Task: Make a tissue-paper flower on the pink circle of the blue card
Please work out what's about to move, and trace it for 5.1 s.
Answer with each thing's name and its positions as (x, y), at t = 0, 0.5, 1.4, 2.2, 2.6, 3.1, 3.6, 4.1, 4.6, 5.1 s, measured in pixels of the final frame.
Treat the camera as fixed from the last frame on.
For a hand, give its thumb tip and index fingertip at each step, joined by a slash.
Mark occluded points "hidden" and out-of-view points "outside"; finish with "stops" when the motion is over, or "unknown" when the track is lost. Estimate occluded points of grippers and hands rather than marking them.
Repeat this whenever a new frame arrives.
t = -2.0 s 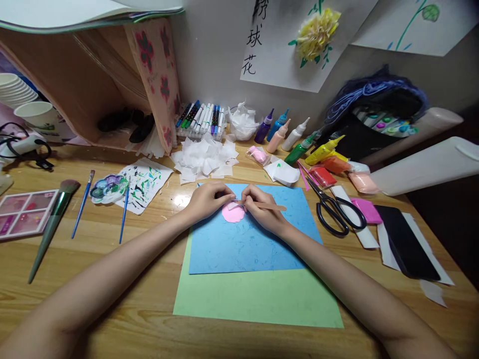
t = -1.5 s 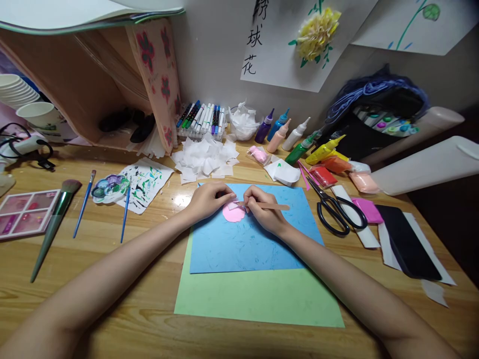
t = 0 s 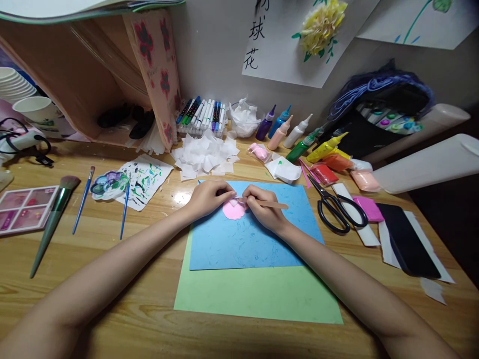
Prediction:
tan clay sculpting tool: (266, 204) (266, 205) (255, 191) (257, 187) (263, 193) (255, 189) (257, 192) (280, 191) (274, 189) (277, 184)
white tissue square: hidden hidden hidden hidden hidden hidden hidden hidden (199, 162) (224, 183)
left hand: (235, 193)/(234, 197) (235, 193)/(233, 197) (235, 193)/(233, 197) (234, 192)/(231, 198) (234, 191)/(231, 197) (233, 192)/(231, 197) (233, 191)/(230, 198) (232, 187)/(232, 195) (200, 161)/(198, 163) (233, 179)/(229, 187)
right hand: (248, 198)/(246, 205) (248, 199)/(246, 207) (242, 190)/(245, 200) (243, 187)/(245, 198) (248, 188)/(249, 201) (240, 188)/(243, 199) (242, 188)/(243, 199) (259, 184)/(259, 195) (257, 183)/(259, 192) (263, 178)/(265, 188)

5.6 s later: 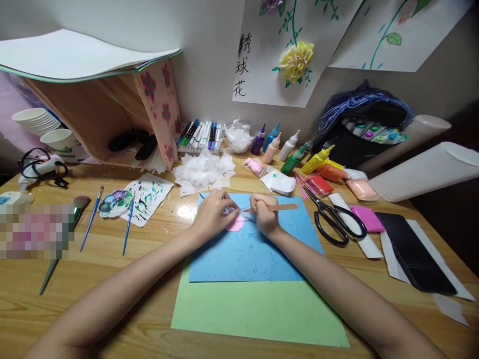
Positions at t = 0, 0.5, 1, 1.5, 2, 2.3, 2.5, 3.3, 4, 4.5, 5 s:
tan clay sculpting tool: (272, 208) (263, 206) (264, 203) (264, 201) (260, 204) (258, 208) (261, 207) (260, 205) (264, 205) (258, 206) (259, 210)
right hand: (255, 202)/(259, 213) (248, 202)/(250, 213) (249, 199)/(251, 211) (249, 199)/(251, 210) (244, 202)/(247, 212) (243, 204)/(247, 213) (245, 203)/(248, 213) (244, 201)/(247, 212) (246, 202)/(248, 213) (242, 202)/(245, 213) (242, 202)/(245, 213)

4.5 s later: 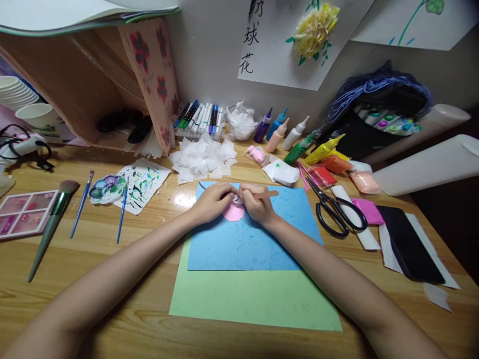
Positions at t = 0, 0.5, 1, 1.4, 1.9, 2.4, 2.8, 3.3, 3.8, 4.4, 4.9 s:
tan clay sculpting tool: (260, 195) (261, 199) (255, 195) (257, 195) (254, 195) (256, 195) (255, 192) (252, 189) (269, 185) (268, 188) (266, 190)
left hand: (233, 194)/(239, 199) (232, 195)/(238, 200) (232, 194)/(234, 200) (229, 188)/(235, 190) (229, 189)/(235, 193) (230, 189)/(235, 194) (230, 190)/(235, 193) (230, 190)/(235, 194) (207, 173)/(212, 173) (207, 165)/(208, 159) (205, 158)/(206, 158)
right hand: (243, 191)/(246, 202) (243, 192)/(246, 203) (239, 191)/(244, 202) (242, 190)/(245, 201) (240, 192)/(243, 203) (240, 193)/(245, 203) (241, 189)/(244, 200) (239, 187)/(243, 197) (251, 181)/(257, 193) stops

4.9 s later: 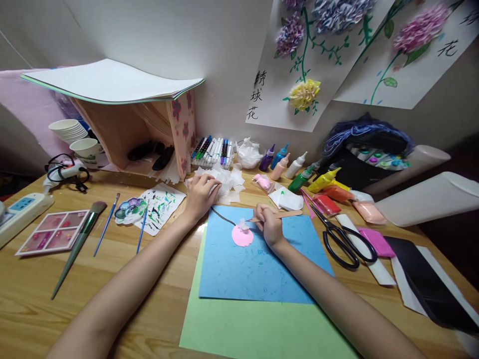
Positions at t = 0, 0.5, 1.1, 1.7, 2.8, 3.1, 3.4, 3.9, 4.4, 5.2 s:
tan clay sculpting tool: (275, 216) (274, 246) (264, 235) (264, 236) (265, 240) (263, 234) (265, 230) (265, 231) (267, 230) (262, 225)
white tissue square: (219, 184) (212, 183) (230, 207) (215, 200) (241, 223) stops
left hand: (219, 185)/(220, 185) (211, 181)/(211, 181) (235, 203)/(233, 205) (220, 195)/(218, 197) (239, 221)/(239, 222) (241, 220)/(240, 222) (238, 223)/(242, 223) (239, 221)/(242, 221) (239, 221)/(242, 220) (239, 215)/(243, 218)
right hand: (259, 210)/(265, 221) (254, 233)/(260, 244) (251, 225)/(253, 235) (250, 226)/(254, 236) (248, 229)/(251, 239) (248, 224)/(250, 235) (250, 221)/(252, 231) stops

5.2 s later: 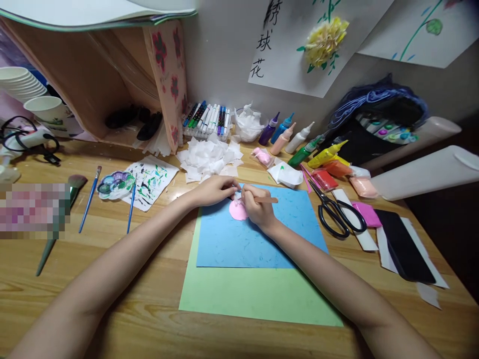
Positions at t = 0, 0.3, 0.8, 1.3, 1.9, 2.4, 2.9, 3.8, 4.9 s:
tan clay sculpting tool: (260, 199) (260, 201) (261, 201) (274, 199) (272, 204) (280, 201) (272, 202) (265, 208) (264, 205)
white tissue square: hidden hidden hidden hidden (213, 159) (214, 160) (230, 209) (239, 202) (239, 199)
left hand: (236, 190)/(240, 193) (236, 190)/(239, 193) (236, 190)/(239, 194) (209, 168)/(204, 174) (217, 159)/(213, 155) (221, 149)/(218, 151) (234, 204)/(233, 205) (238, 199)/(238, 201) (236, 196)/(237, 196)
right hand: (246, 193)/(248, 204) (246, 193)/(248, 204) (246, 192)/(249, 204) (256, 192)/(257, 203) (256, 197)/(257, 208) (260, 193)/(262, 204) (252, 198)/(256, 208) (251, 198)/(250, 206) (247, 195)/(248, 206)

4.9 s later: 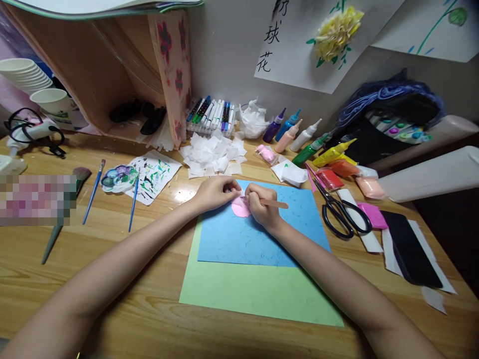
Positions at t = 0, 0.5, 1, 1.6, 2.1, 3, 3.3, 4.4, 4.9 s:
tan clay sculpting tool: (267, 202) (263, 201) (264, 201) (266, 204) (266, 201) (266, 202) (264, 199) (283, 190) (284, 189)
left hand: (238, 193)/(239, 193) (238, 194)/(240, 191) (238, 194)/(239, 192) (237, 193)/(239, 192) (236, 193)/(239, 192) (237, 191)/(239, 191) (237, 190)/(239, 192) (219, 165)/(217, 168) (220, 164)/(218, 167)
right hand: (250, 192)/(250, 203) (248, 192)/(250, 202) (249, 192)/(251, 203) (250, 193)/(251, 203) (250, 191)/(252, 202) (249, 191)/(250, 203) (248, 191)/(249, 203) (265, 182)/(266, 190) (268, 181)/(269, 190)

